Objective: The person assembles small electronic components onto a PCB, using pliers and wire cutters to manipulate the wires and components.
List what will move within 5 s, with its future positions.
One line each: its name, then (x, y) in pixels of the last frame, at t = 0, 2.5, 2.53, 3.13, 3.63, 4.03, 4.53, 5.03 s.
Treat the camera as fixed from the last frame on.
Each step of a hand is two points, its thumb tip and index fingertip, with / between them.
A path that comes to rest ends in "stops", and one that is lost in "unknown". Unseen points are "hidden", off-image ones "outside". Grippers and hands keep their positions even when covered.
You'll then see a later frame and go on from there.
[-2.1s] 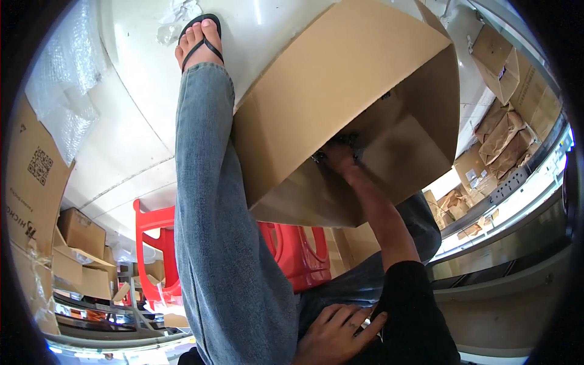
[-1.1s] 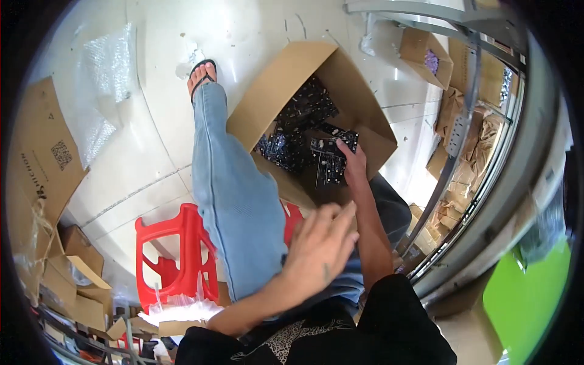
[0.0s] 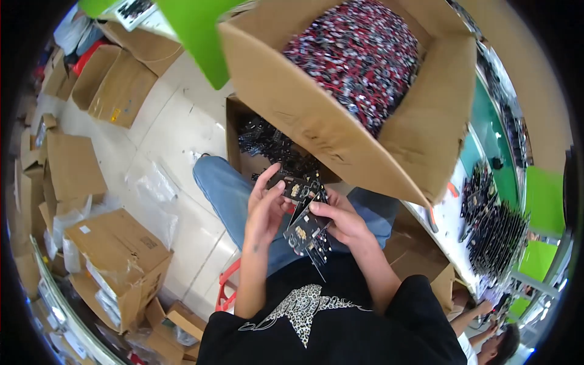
left hand: (281, 185)/(278, 166) (294, 183)/(304, 175) (292, 181)/(302, 172) (265, 185)/(267, 191) (288, 199)/(290, 203) (295, 201)/(289, 201) (289, 209)/(288, 214) (275, 211)/(279, 216)
right hand: (311, 207)/(302, 193) (420, 266)/(417, 264) (400, 280)/(397, 277) (281, 162)/(284, 145) (265, 138)/(267, 133) (264, 134)/(263, 125) (261, 141)/(260, 130) (253, 157)/(248, 142)

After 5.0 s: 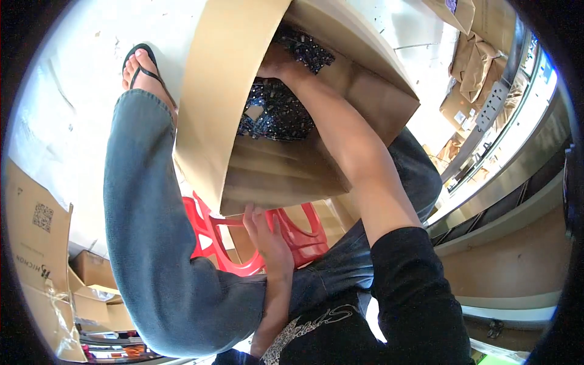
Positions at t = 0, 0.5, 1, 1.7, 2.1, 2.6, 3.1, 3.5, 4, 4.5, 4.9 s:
open brown cardboard box of circuit boards: (287, 102) (287, 102) (287, 102) (339, 67) (395, 75) (416, 236) hidden hidden hidden hidden hidden
thick bunch of black circuit boards: hidden hidden (260, 74) (361, 121) (361, 166) (334, 253) (339, 277) (381, 306) (432, 271) (433, 257) (430, 263)
left hand: (261, 211)/(253, 202) (260, 208)/(253, 197) (260, 204)/(252, 194) (280, 123)/(280, 112) (349, 113)/(350, 108) (339, 284)/(347, 258) (347, 306)/(352, 284) (392, 327)/(393, 311) (440, 282)/(448, 271) (419, 280)/(440, 273) (420, 279)/(439, 270)
right hand: (232, 70)/(233, 37) (232, 103)/(231, 57) (240, 90)/(259, 60) (379, 138)/(381, 123) (383, 187)/(378, 177) (358, 259)/(358, 243) (361, 285)/(362, 266) (394, 316)/(402, 299) (443, 289)/(448, 275) (434, 272)/(444, 271) (417, 284)/(433, 282)

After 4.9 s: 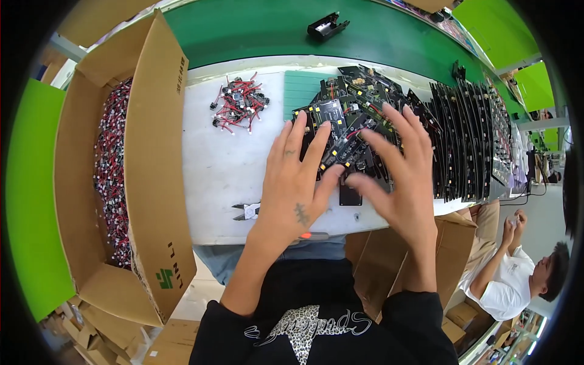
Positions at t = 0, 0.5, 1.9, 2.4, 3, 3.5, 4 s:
black notched circuit board: hidden (349, 159) (379, 252) (309, 237) (258, 260) (253, 233) (241, 220)
left hand: (338, 172)/(326, 126) (309, 157)/(303, 128) (247, 217)/(241, 207) (249, 224)/(245, 213) (247, 262)/(258, 235) (239, 228)/(266, 212) (214, 210)/(257, 202)
right hand: (361, 177)/(370, 134) (370, 166)/(349, 144) (353, 253)/(351, 244) (303, 242)/(292, 214) (272, 273)/(260, 259) (283, 247)/(286, 241) (271, 234)/(282, 238)

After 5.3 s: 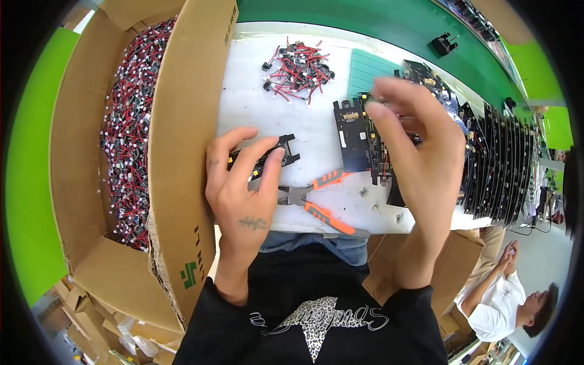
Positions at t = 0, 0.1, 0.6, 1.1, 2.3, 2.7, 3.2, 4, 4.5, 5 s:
black notched circuit board: (265, 158) (267, 156) (266, 163) (263, 154) (255, 143) stops
black notched circuit board: (352, 135) (352, 135) (352, 135) (340, 134) (322, 200) (329, 213) (275, 163) (281, 144) stops
black notched circuit board: hidden hidden hidden hidden (374, 139) (374, 139) (374, 139) (374, 134) (374, 164) (337, 188)
left hand: (273, 155)/(266, 139) (277, 161)/(270, 143) (284, 187)/(270, 153) (257, 167)/(245, 130) (326, 215)/(335, 165) (330, 231)/(347, 188) (290, 180)/(263, 138) (274, 170)/(271, 136) (338, 179)/(366, 135) (324, 202)/(350, 164)
right hand: (377, 110)/(381, 87) (382, 152)/(383, 130) (373, 172)/(363, 148) (336, 162)/(352, 133) (359, 210)/(359, 183) (350, 222)/(359, 214) (392, 147)/(392, 131) (379, 148)/(388, 119) (366, 171)/(378, 125) (361, 205)/(366, 189)

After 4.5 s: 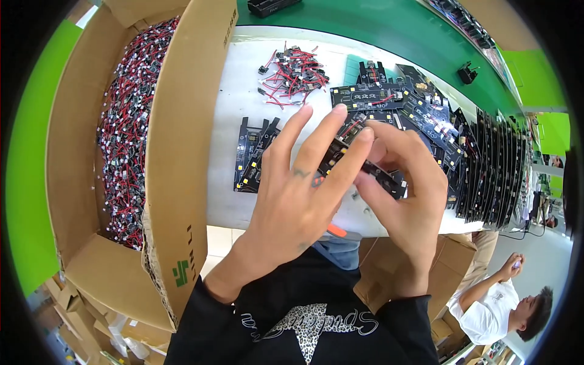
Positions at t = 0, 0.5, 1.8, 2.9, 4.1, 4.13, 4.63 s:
black notched circuit board: (365, 166) (328, 190) (276, 153) (278, 138) stops
black notched circuit board: (345, 139) (345, 139) (345, 139) (352, 189) hidden hidden hidden
black notched circuit board: hidden hidden hidden hidden (288, 176) (287, 174) (247, 144)
left hand: (330, 181)/(358, 137) (315, 204)/(341, 166) (271, 172)/(259, 128) (336, 207)/(373, 166) (309, 194)/(304, 152) (309, 193)/(302, 150) (268, 165)/(270, 125)
right hand: (358, 174)/(369, 127) (352, 207)/(358, 191) (333, 78)/(339, 67) (379, 195)/(385, 192) (324, 168)/(330, 163) (323, 166)/(329, 160) (363, 60)/(369, 45)

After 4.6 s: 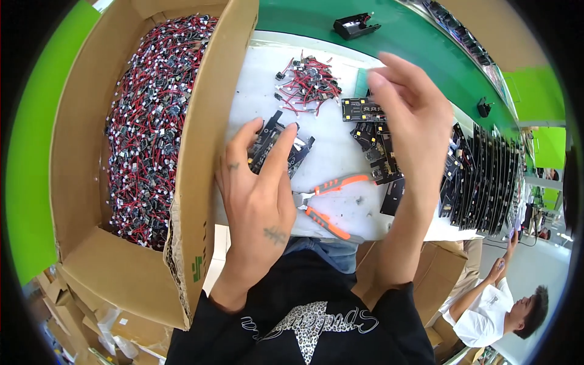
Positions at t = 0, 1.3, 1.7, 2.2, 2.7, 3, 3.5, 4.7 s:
black notched circuit board: (370, 109) (346, 189) (330, 206) (332, 213) (328, 224) (296, 184) (288, 162) (283, 160)
black notched circuit board: hidden (392, 136) (392, 136) (392, 136) (392, 136) (392, 136) (391, 138) (356, 215)
small component with red and black wires: hidden (362, 197) (340, 213) (339, 225) (337, 238) (360, 160) hidden hidden
left hand: (281, 168)/(287, 130) (324, 207)/(346, 160) (317, 218)/(352, 184) (320, 228)/(357, 208) (312, 234)/(354, 210) (299, 205)/(311, 160) (299, 170)/(285, 126) (353, 223)/(375, 184)
right hand: (377, 77)/(382, 63) (363, 212)/(381, 162) (363, 230)/(367, 197) (351, 233)/(357, 232) (350, 238)/(348, 234) (374, 172)/(373, 158) (391, 159)/(411, 138) (381, 224)/(385, 206)

